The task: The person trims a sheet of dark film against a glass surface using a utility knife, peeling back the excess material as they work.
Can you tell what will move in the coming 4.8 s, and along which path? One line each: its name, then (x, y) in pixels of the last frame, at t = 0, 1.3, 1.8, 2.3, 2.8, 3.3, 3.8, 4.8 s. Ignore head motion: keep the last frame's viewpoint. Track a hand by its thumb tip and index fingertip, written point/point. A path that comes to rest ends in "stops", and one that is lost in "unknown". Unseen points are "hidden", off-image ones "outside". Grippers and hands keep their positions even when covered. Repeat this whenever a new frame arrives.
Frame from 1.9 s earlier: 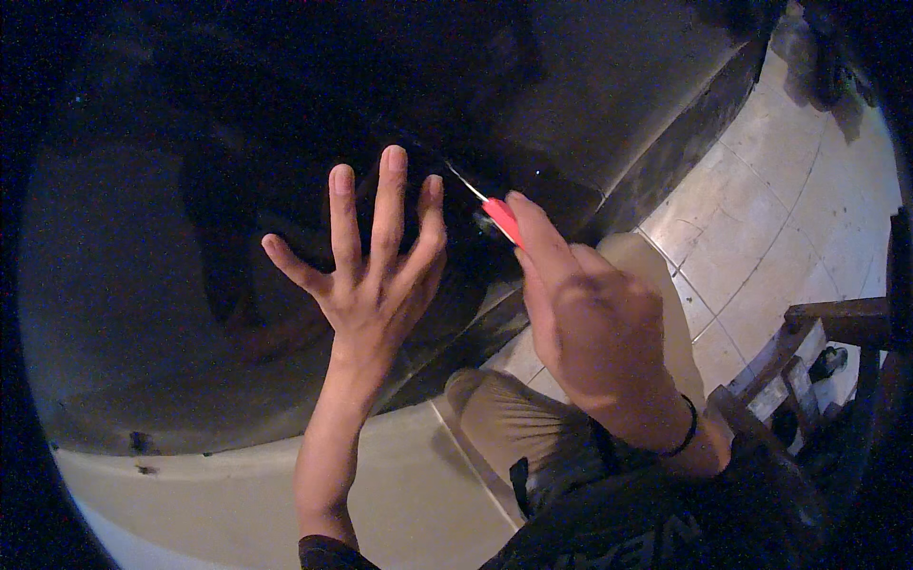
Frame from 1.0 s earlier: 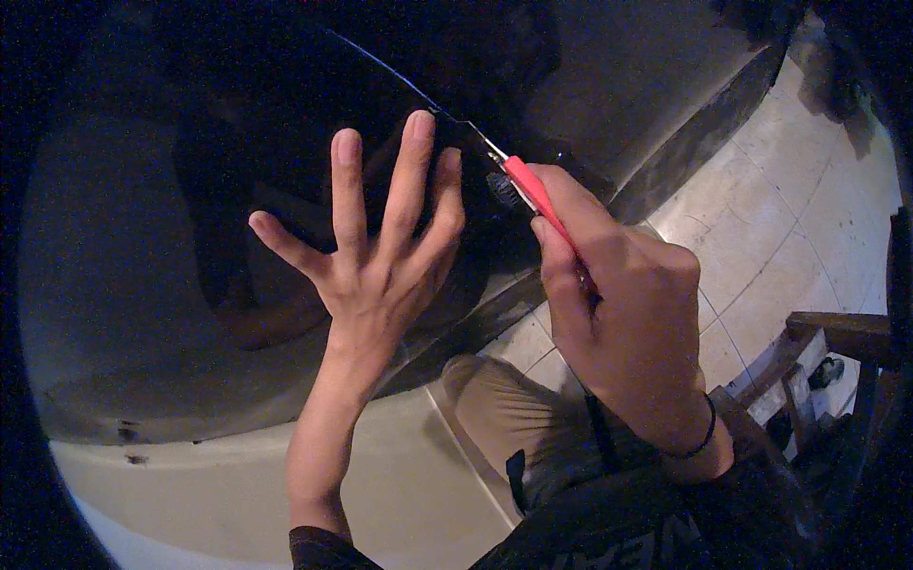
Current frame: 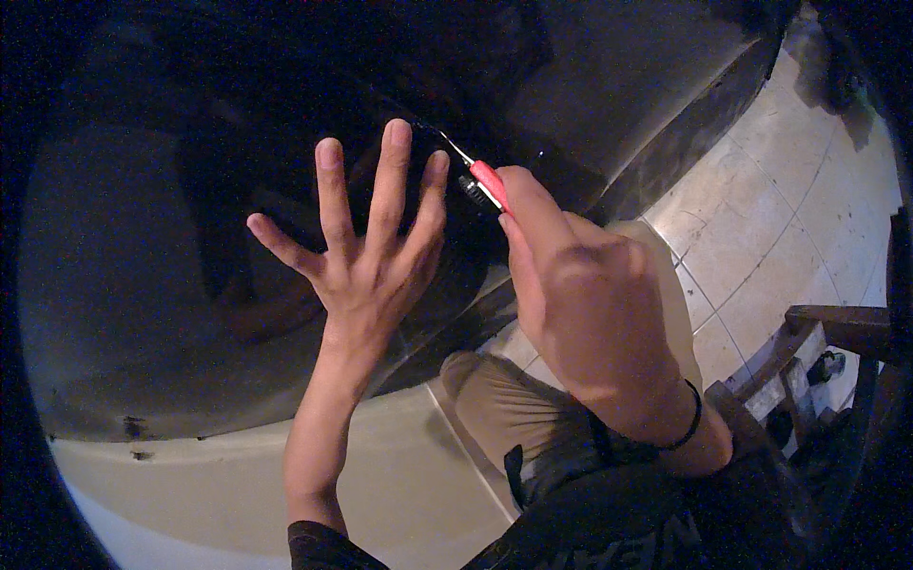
red utility knife: (489, 187) (579, 136) (563, 143) (540, 127) (489, 169) (575, 184) (501, 231) (522, 190)
left hand: (431, 194)/(435, 158) (435, 199)/(461, 162) (420, 199)/(429, 160) (429, 196)/(420, 164) (420, 198)/(425, 147) (417, 190)/(412, 117) (369, 188)/(413, 110) (380, 206)/(421, 132)
right hand: (520, 232)/(517, 190) (499, 150)/(542, 125) (494, 159)/(530, 137) (464, 159)/(513, 117) (459, 166)/(497, 111) (517, 173)/(527, 145) (481, 228)/(500, 154) (463, 202)/(501, 183)

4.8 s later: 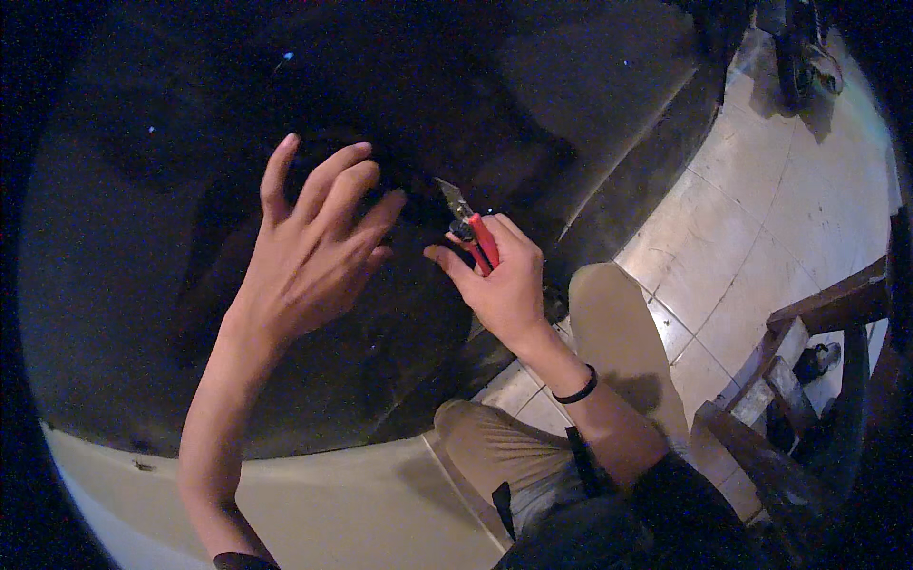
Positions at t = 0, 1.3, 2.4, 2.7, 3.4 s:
red utility knife: (479, 239) (529, 224) (460, 235) (433, 224) (420, 220)
left hand: (372, 254)/(399, 198) (363, 248)/(401, 188) (399, 261)/(416, 219) (402, 261)/(403, 235) (405, 265)/(407, 244)
right hand: (435, 251)/(464, 236) (532, 238)/(529, 206) (486, 265)/(463, 215) (464, 258)/(437, 205) (459, 278)/(426, 205)

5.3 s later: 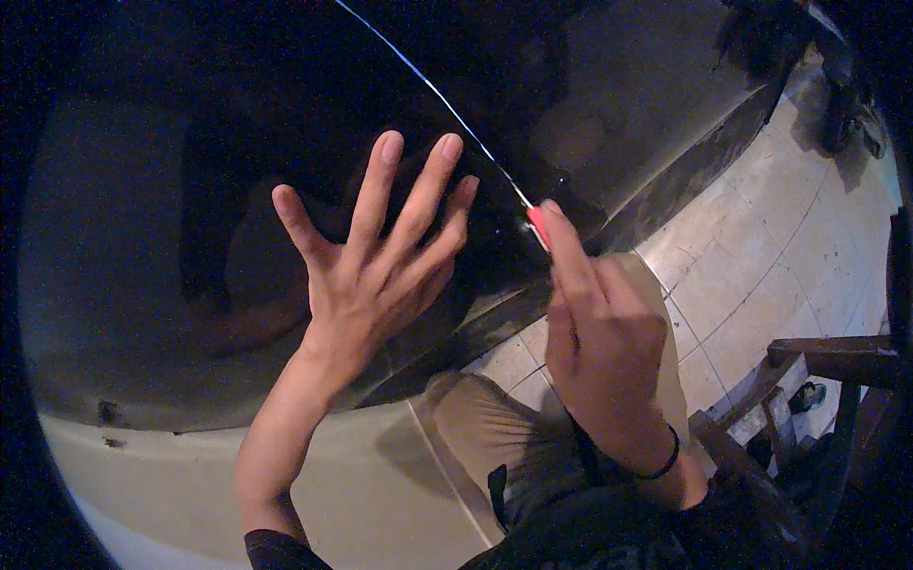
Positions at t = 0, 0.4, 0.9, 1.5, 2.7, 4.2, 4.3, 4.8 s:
red utility knife: (539, 227) (515, 182) (493, 158) (491, 164) (483, 174) (528, 201) stops
left hand: (447, 230)/(462, 197) (440, 231)/(439, 171) (433, 224)/(431, 159) (433, 221)/(436, 159) (413, 229)/(426, 161) (446, 236)/(463, 186) stops
right hand: (565, 279)/(558, 207) (550, 243)/(532, 158) (540, 222)/(504, 131) (542, 240)/(508, 142) (534, 255)/(496, 155) (568, 253)/(540, 188) stops

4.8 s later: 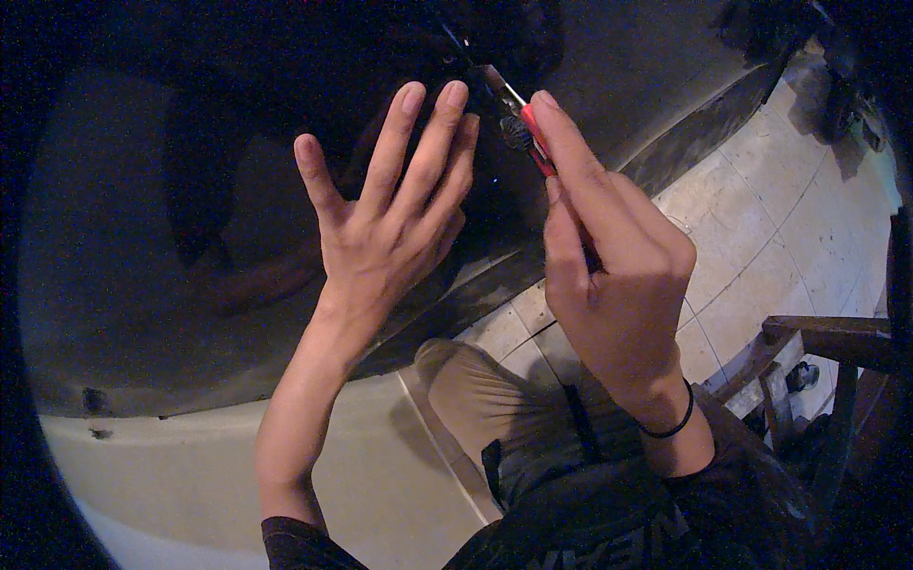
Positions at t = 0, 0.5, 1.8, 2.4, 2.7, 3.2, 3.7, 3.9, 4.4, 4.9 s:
red utility knife: (535, 134) (536, 131) (524, 145) (566, 159) (540, 153) (534, 152) (516, 143) (517, 149) (542, 173) (519, 159)
left hand: (445, 185)/(463, 129) (448, 181)/(464, 129) (437, 181)/(458, 131) (444, 176)/(472, 133) (456, 171)/(460, 150) (462, 177)/(467, 153) (460, 184)/(468, 151) (455, 185)/(464, 148) (454, 194)/(467, 162) (458, 197)/(472, 158)
right hand: (578, 196)/(548, 119) (579, 195)/(548, 115) (564, 222)/(539, 134) (595, 215)/(575, 147) (576, 205)/(550, 135) (578, 218)/(552, 142) (563, 230)/(532, 135) (555, 231)/(533, 135) (546, 225)/(527, 136) (554, 227)/(522, 145)

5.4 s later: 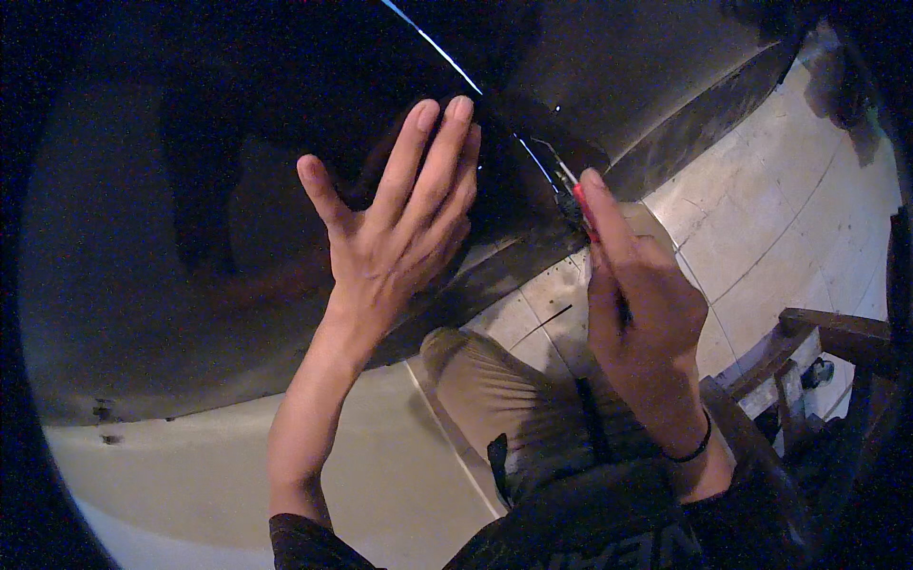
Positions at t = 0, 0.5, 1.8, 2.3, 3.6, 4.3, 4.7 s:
red utility knife: (582, 204) (536, 154) (540, 136) (547, 137) (604, 249) (586, 386) (560, 387)
sheet of dark tint film: (257, 271) (257, 271) (281, 279) (304, 295) (303, 319) (273, 310) (270, 313)
left hand: (449, 184)/(466, 140) (450, 186)/(465, 145) (416, 115)/(442, 59) (398, 138)/(436, 100) (451, 211)/(429, 191) (442, 169)/(444, 140) (486, 44)/(459, 29)
right hand: (609, 254)/(585, 190) (578, 222)/(545, 137) (492, 154)/(509, 122) (503, 164)/(516, 141) (568, 273)/(585, 248) (543, 411)/(564, 382) (533, 407)/(539, 390)

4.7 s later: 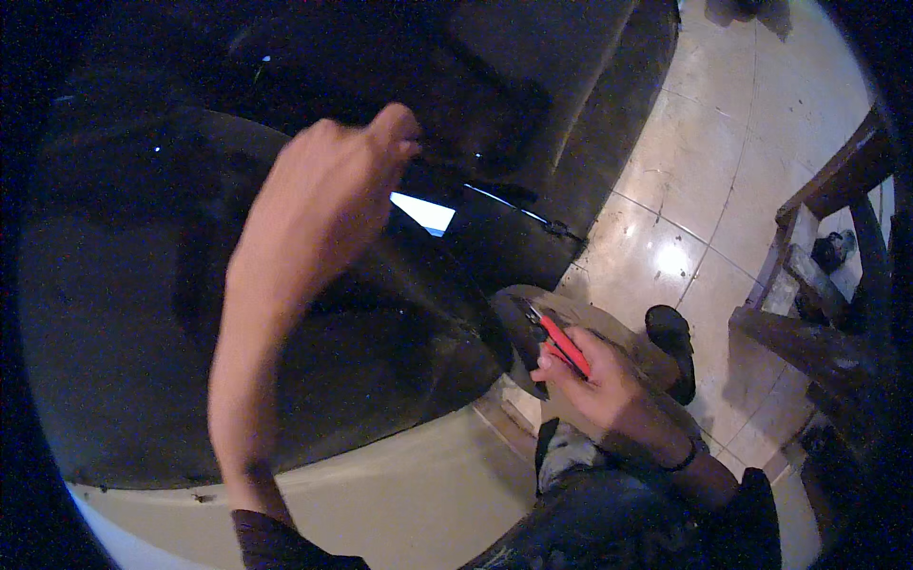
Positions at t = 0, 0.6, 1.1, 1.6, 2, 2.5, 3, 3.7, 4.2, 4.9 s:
red utility knife: (561, 339) (496, 141) (480, 151) (443, 178) (438, 170) (430, 173) (494, 143) (528, 152) (530, 168) (484, 188)
sheet of dark tint film: (340, 325) (302, 299) stops
left hand: (401, 149)/(388, 146) (388, 131)/(399, 94) (362, 121)/(366, 86) (345, 119)/(339, 76) (346, 125)/(339, 88) (344, 131)/(335, 90) (338, 134)/(331, 97) (328, 129)/(323, 88) (333, 130)/(325, 88) (336, 123)/(324, 92)
right hand: (543, 360)/(548, 349) (455, 169)/(490, 152) (463, 171)/(484, 149) (471, 193)/(459, 169) (474, 194)/(453, 165) (468, 195)/(449, 167) (461, 171)/(488, 159) (468, 150)/(496, 158) (486, 163)/(505, 169) (486, 201)/(498, 184)

